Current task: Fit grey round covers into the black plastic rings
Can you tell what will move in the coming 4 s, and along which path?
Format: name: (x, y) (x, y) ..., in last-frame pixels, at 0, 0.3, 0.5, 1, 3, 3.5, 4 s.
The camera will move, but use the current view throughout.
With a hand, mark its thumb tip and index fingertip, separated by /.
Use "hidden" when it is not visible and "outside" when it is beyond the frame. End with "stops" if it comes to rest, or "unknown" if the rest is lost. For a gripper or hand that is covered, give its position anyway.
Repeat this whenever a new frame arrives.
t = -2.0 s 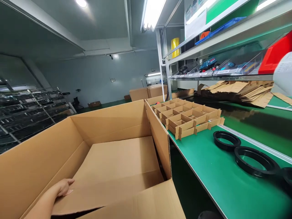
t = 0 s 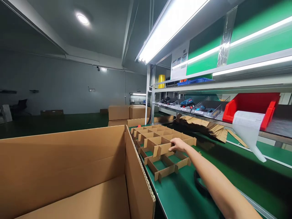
cardboard divider grid: (162, 137) (163, 130) (165, 129) (152, 113) outside outside outside
right hand: (169, 152)/(173, 150) (172, 139)/(174, 138) (175, 138)/(177, 136) (176, 135)/(178, 135) outside/(115, 217) unknown

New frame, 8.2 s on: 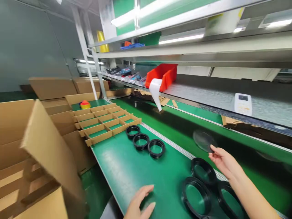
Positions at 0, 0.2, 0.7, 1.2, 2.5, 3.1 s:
grey round cover: (205, 142) (146, 159) (108, 177) (117, 188) (157, 161) (136, 177)
black plastic ring: (156, 148) (156, 148) (156, 148) (156, 148) (156, 147) (135, 182)
left hand: (153, 203)/(154, 187) (127, 178)/(141, 161) (101, 162)/(116, 157) (114, 168)/(126, 167) (153, 147)/(148, 149) (128, 179)/(131, 173)
right hand: (208, 146)/(214, 149) (154, 165)/(158, 169) (97, 204)/(102, 216) (124, 184)/(121, 179) (149, 170)/(160, 149) (128, 193)/(139, 163)

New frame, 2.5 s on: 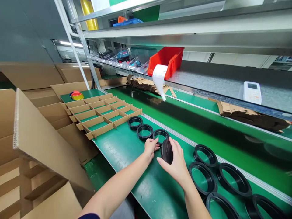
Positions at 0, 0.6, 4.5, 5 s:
grey round cover: (167, 151) (144, 167) hidden hidden
black plastic ring: (161, 137) (145, 171) hidden hidden
left hand: (158, 137)/(154, 139) (139, 169)/(139, 163) unknown
right hand: (160, 159)/(169, 140) (140, 182)/(147, 154) outside outside

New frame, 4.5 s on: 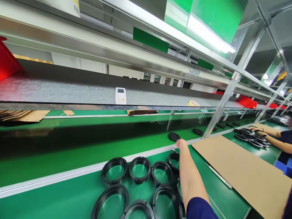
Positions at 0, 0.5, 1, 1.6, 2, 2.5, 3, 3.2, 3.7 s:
grey round cover: (174, 137) (169, 137) (56, 191) hidden hidden hidden outside outside hidden
right hand: (176, 134)/(176, 136) (170, 131)/(170, 133) (66, 191)/(86, 186) unknown

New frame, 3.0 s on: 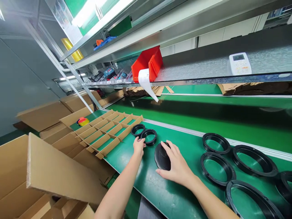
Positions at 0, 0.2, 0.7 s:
grey round cover: (163, 157) (164, 158) (158, 171)
black plastic ring: (149, 137) (153, 151) (154, 177)
left hand: (146, 134)/(140, 135) (150, 151)/(147, 146) (144, 171)/(150, 169)
right hand: (159, 171)/(162, 143) (160, 175)/(161, 146) (150, 185)/(155, 160)

